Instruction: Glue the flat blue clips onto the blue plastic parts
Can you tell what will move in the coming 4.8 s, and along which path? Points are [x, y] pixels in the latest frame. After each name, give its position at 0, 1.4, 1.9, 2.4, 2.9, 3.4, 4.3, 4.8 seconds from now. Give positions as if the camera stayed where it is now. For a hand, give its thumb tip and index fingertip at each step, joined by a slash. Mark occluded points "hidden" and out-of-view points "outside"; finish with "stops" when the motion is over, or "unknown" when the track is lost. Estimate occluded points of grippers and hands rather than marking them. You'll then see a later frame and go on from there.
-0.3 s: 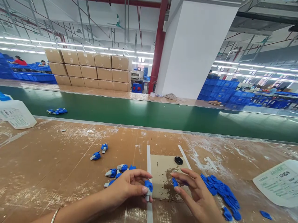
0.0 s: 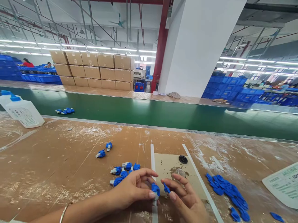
blue and white plastic part: [156, 191] hidden [101, 154] stops
blue and white plastic part: [136, 167] [136, 167] [141, 169] [150, 177] [153, 183] [157, 190] [149, 179] [119, 161]
flat blue clip: hidden hidden hidden hidden [180, 174] [170, 190] hidden hidden
left hand: [157, 197]/[158, 178] [123, 148]/[124, 148] [140, 173]/[143, 170] [146, 182]/[155, 174] [151, 191]/[157, 178] [158, 199]/[158, 179] [153, 187]/[152, 173] [112, 146]/[115, 147]

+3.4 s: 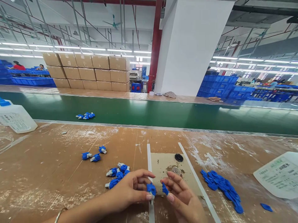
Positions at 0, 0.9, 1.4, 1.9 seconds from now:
blue and white plastic part: [151, 190] [144, 180] [114, 163] [94, 152]
left hand: [154, 199]/[154, 179] [148, 187]/[148, 173] [108, 148]/[111, 150] [123, 173]/[126, 170]
right hand: [171, 194]/[167, 174] [166, 197]/[166, 183] unknown

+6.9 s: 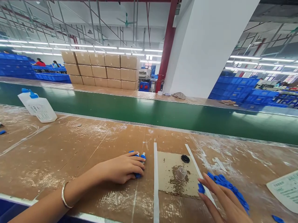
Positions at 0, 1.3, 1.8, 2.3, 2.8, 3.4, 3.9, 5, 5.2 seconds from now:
blue and white plastic part: [138, 175] [147, 181] [131, 150] [103, 136] stops
flat blue clip: [201, 188] [153, 183] hidden hidden hidden hidden hidden hidden hidden
blue and white plastic part: [143, 157] [143, 157] [143, 157] [143, 157] [144, 158] [152, 178] [152, 180] [114, 142] [114, 142]
flat blue clip: hidden hidden [210, 177] [196, 174] [183, 171] [169, 182] [158, 180] hidden hidden
left hand: [135, 177]/[146, 181] [149, 171]/[152, 180] [136, 153]/[135, 151] [134, 152]/[139, 148] [141, 157]/[147, 159] [154, 179]/[156, 169] [153, 181]/[157, 171] [130, 145]/[133, 145] [133, 153]/[135, 152]
right hand: [201, 191]/[203, 170] [155, 187]/[161, 173] [203, 175]/[200, 167] [208, 185]/[203, 179] [186, 174]/[180, 160] [174, 182]/[173, 170] [159, 184]/[165, 171] [218, 175]/[213, 177] [213, 175]/[204, 173]

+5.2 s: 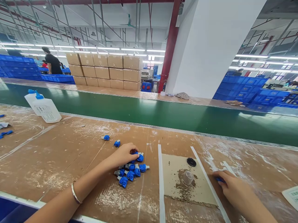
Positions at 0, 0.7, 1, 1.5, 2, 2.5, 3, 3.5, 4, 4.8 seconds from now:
blue and white plastic part: [135, 153] [137, 153] [139, 151] [150, 159] [160, 182] [157, 184] [157, 184] [158, 186] [157, 186] [125, 136]
flat blue clip: [219, 179] [209, 176] [204, 176] [193, 175] [186, 185] [167, 187] [191, 175] [174, 186] [164, 188] hidden
left hand: [137, 155]/[139, 154] [137, 155]/[139, 153] [138, 154]/[142, 149] [149, 163]/[151, 155] [161, 189]/[162, 174] [161, 192]/[163, 175] [161, 191]/[162, 177] [160, 193]/[162, 174] [160, 193]/[162, 175] [135, 137]/[133, 134]
right hand: [221, 179]/[212, 177] [215, 178]/[208, 176] [213, 175]/[207, 175] [198, 179]/[194, 165] [192, 188]/[190, 175] [173, 190]/[171, 177] [192, 177]/[197, 166] [180, 189]/[178, 178] [167, 192]/[172, 181] [231, 191]/[227, 186]

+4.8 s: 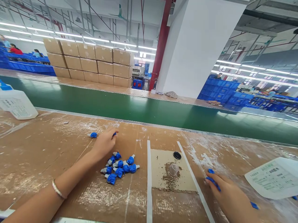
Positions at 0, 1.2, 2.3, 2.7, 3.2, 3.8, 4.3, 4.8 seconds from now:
blue and white plastic part: [114, 134] [105, 133] stops
blue and white plastic part: [131, 160] [131, 160] [133, 163] [132, 161] [140, 164] [148, 183] stops
flat blue clip: hidden [196, 179] [197, 179] [198, 179] [177, 170] [171, 180] [157, 181] [151, 181]
left hand: [124, 134]/[123, 131] [127, 166]/[135, 161] [132, 166]/[140, 164] [133, 165]/[139, 162] [141, 162]/[143, 154] [148, 181]/[152, 169] [148, 185]/[151, 170] [148, 182]/[150, 167]
right hand: [209, 179]/[206, 175] [204, 184]/[194, 179] [202, 179]/[193, 174] [200, 179]/[193, 173] [181, 174]/[178, 158] [176, 184]/[173, 168] [162, 186]/[161, 172] [151, 187]/[157, 177]

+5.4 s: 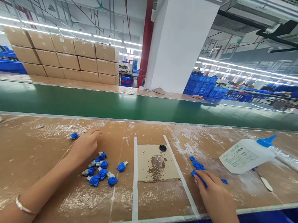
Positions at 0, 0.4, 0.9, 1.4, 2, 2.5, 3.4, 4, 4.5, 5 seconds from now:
blue and white plastic part: [104, 154] [87, 138] stops
blue and white plastic part: [122, 167] [122, 167] [122, 170] [121, 170] [119, 172] [117, 166] [130, 184] [123, 178] [105, 159] [88, 142]
flat blue clip: [194, 173] [188, 177] [186, 176] [184, 175] [161, 160] [159, 162] [136, 179] hidden hidden hidden
left hand: [95, 139]/[103, 134] [111, 147]/[114, 145] [118, 172]/[126, 171] [118, 175]/[123, 171] [118, 178]/[126, 170] [121, 168]/[126, 165] [127, 184]/[134, 165] [129, 185]/[132, 170] [104, 142]/[109, 142] [113, 154]/[114, 156]
right hand: [198, 176]/[196, 171] [191, 179]/[187, 175] [186, 178]/[183, 174] [185, 176]/[182, 174] [164, 163]/[160, 151] [162, 164]/[158, 155] [139, 183]/[141, 171] [128, 190]/[127, 175] [203, 177]/[202, 174] [198, 184]/[192, 177]

